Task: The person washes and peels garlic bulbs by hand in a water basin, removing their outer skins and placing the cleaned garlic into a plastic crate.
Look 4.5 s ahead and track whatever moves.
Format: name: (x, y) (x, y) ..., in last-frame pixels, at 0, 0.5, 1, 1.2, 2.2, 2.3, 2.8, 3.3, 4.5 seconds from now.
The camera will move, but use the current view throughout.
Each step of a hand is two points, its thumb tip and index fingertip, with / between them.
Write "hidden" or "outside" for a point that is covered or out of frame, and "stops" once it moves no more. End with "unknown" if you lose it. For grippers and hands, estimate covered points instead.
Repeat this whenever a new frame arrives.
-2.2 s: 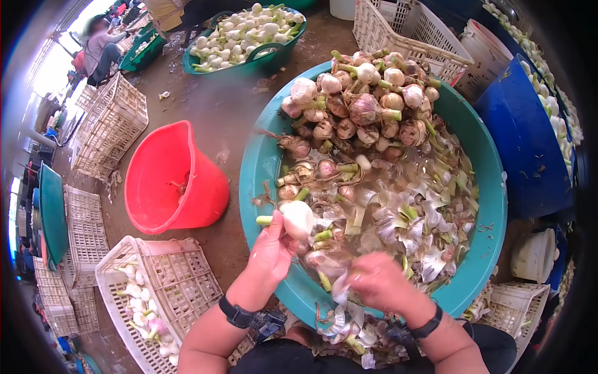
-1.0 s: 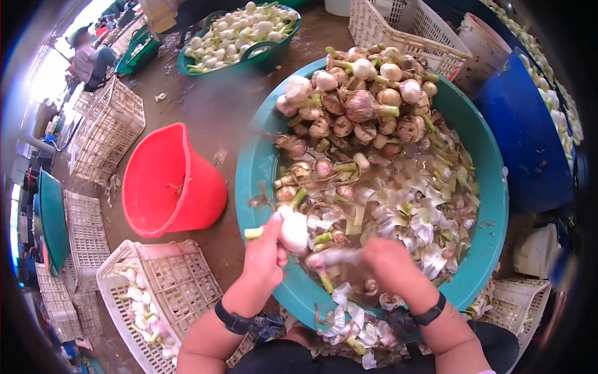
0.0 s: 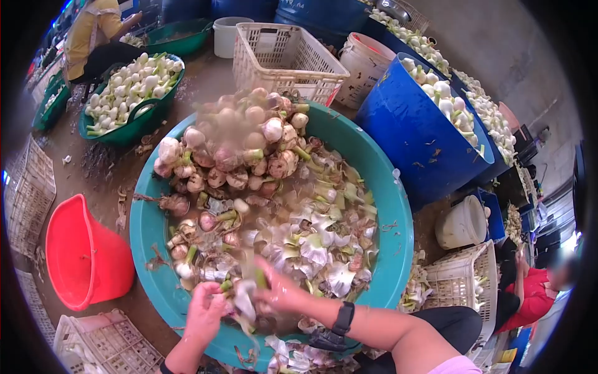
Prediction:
white garlic bulb with green stem: (245, 292) (219, 304) (222, 305) (224, 294) (208, 296) (206, 306) (206, 305) (222, 290) hidden
pink-skinned garlic bulb: (191, 313) (191, 313) (191, 313) (191, 313) (191, 313) (191, 313) (191, 313) (191, 313) (236, 321)
left hand: (221, 291)/(219, 283) (214, 283)/(220, 285) (228, 306)/(227, 276) (226, 305)/(228, 282) (184, 277)/(205, 275) (192, 278)/(205, 280) (205, 291)/(215, 281) (218, 300)/(223, 285) (204, 276)/(209, 277)
right hand: (253, 293)/(248, 268) (239, 305)/(235, 298) (231, 291)/(236, 296) (236, 283)/(232, 288) (218, 307)/(215, 288) (226, 310)/(221, 300) (225, 314)/(222, 306) (239, 281)/(230, 283) (241, 330)/(253, 322)

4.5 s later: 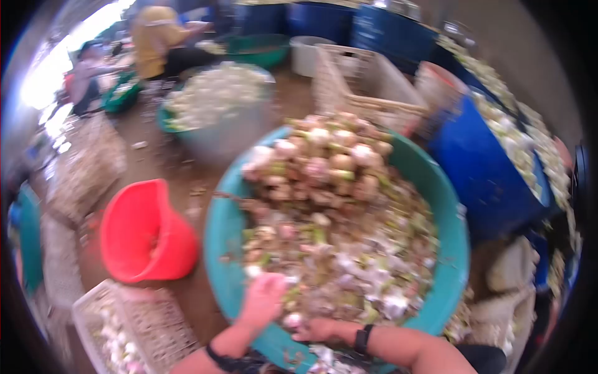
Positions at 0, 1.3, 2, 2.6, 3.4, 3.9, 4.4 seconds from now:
pink-skinned garlic bulb: (295, 323) (283, 301) (264, 280) (252, 282) hidden hidden hidden
purple-tinged garlic bulb: hidden hidden hidden (263, 302) (277, 297) (283, 303) (276, 300)
left hand: (282, 276)/(284, 278) (283, 307)/(282, 283) (255, 277)/(252, 268) (240, 267)/(247, 280) (282, 293)/(271, 279) (284, 294)/(288, 297) (277, 292)/(284, 294)
right hand: (292, 333)/(304, 328) (295, 291)/(298, 298) (319, 308)/(313, 299) (327, 291)/(327, 279) (305, 305)/(310, 300) (293, 306)/(299, 307) (284, 310)/(291, 310)

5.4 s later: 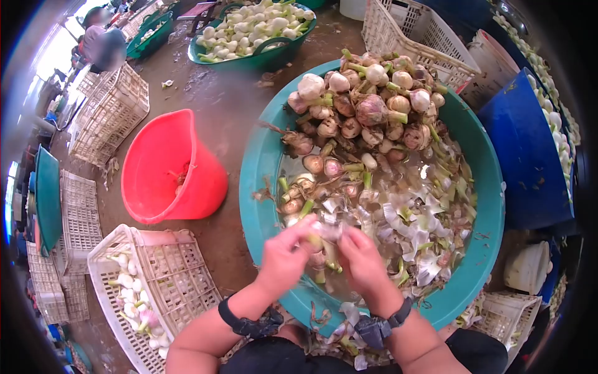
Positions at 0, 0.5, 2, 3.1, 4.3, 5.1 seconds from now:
purple-tinged garlic bulb: (306, 239) (244, 237) hidden hidden hidden hidden
white garlic bulb with green stem: (292, 221) (292, 221) (301, 243) (278, 228) hidden hidden
garlic bulb with long green stem: hidden (323, 240) (323, 240) (323, 240) (323, 240) (296, 232)
left hand: (304, 235)/(316, 220) (222, 214)/(248, 225) (302, 225)/(306, 224) (252, 202)/(271, 208) (261, 203)/(282, 208) (307, 229)/(296, 213)
right hand: (340, 237)/(330, 236) (363, 237)/(368, 226) (309, 254)/(315, 259) (357, 255)/(363, 243) (352, 207)/(343, 187) (344, 254)/(349, 247)

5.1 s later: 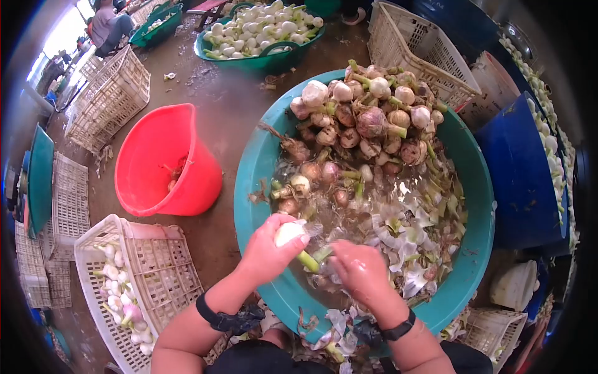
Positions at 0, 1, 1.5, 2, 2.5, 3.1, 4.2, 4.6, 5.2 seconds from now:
garlic bulb with long green stem: (291, 237) (299, 252) (261, 200) (267, 263) (390, 372) (389, 259) hidden hidden hidden
small white garlic bulb: hidden hidden hidden hidden hidden hidden (306, 232) (310, 247) (312, 240)
left hand: (302, 234)/(291, 218) (307, 243)/(312, 235) (254, 206)/(266, 196) (224, 233)/(248, 236) (333, 335)/(357, 310) (353, 264)/(331, 212) (307, 215)/(313, 220) (309, 233)/(318, 231) (302, 247)/(314, 226)
right hand: (335, 261)/(340, 255) (317, 254)/(313, 248) (314, 235)/(303, 234) (328, 267)/(320, 250) (403, 334)/(385, 326) (406, 221)/(369, 223) (326, 221)/(334, 206) (314, 242)/(319, 255) (322, 223)/(313, 222)

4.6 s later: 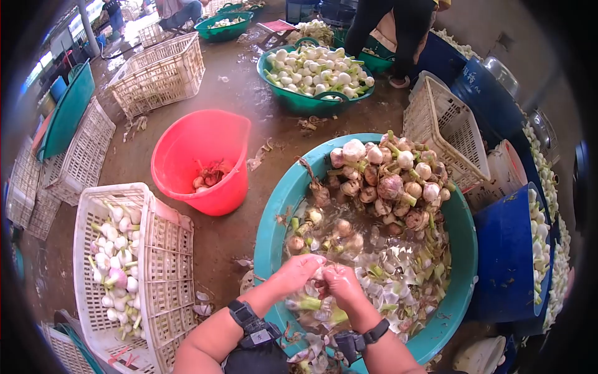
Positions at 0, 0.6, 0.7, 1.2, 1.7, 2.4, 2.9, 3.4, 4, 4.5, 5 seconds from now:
small white garlic bulb: (318, 271) (324, 265) (326, 258) (288, 244) (97, 267) hidden hidden hidden hidden hidden hidden
pale garlic bulb with green stem: (355, 241) (355, 241) (355, 241) (355, 241) (357, 235) (312, 268) (317, 253) (335, 276) hidden hidden hidden
tan-skinned garlic bulb: (343, 227) (343, 227) (343, 227) (343, 227) (343, 227) (343, 227) (343, 227) (343, 227) (331, 211) (310, 257) (320, 258)
left hand: (320, 260)/(326, 261) (314, 268)/(330, 254) (312, 250)/(318, 240) (276, 229)/(284, 237) (199, 225)/(231, 207) (319, 254)/(325, 246) (308, 254)/(313, 243) (307, 243)/(317, 248) (294, 227)/(299, 230) (312, 242)/(316, 242) (317, 270)/(332, 252)
right hand: (321, 269)/(322, 280) (333, 255)/(325, 253) (337, 251)/(328, 249) (341, 290)/(343, 288) (350, 230)/(339, 233) (322, 267)/(313, 276) (342, 263)/(330, 261) (349, 261)/(333, 260) (325, 221)/(324, 228) (313, 261)/(310, 266) (324, 252)/(316, 256)

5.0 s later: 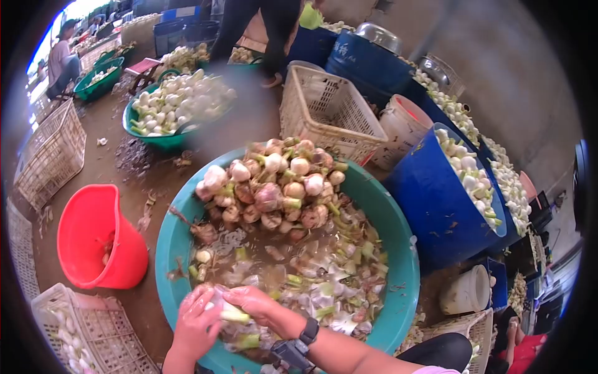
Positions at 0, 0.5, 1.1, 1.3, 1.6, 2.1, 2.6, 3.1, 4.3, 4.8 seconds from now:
tan-skinned garlic bulb: (215, 304) (171, 297) (288, 241) hidden hidden hidden hidden hidden hidden hidden
pink-streaked garlic bulb: (212, 295) (212, 295) (212, 295) (212, 295) (205, 295) (203, 319) (208, 318) (165, 298) (192, 327) (225, 315)
left hand: (218, 316)/(220, 296) (158, 291)/(163, 291) (164, 292)/(177, 294) (177, 289)/(186, 291) (188, 292)/(186, 287) (206, 298)/(207, 296) (216, 321)/(215, 295) (164, 291)/(167, 287) (194, 302)/(193, 301) (174, 298)/(192, 302)
right hand: (223, 292)/(220, 299) (274, 301)/(266, 294) (344, 236)/(304, 223) (239, 266)/(234, 259) (211, 285)/(210, 284) (225, 322)/(229, 318) (225, 300)/(222, 305) (251, 322)/(248, 315) (214, 318)/(216, 317) (240, 284)/(226, 293)

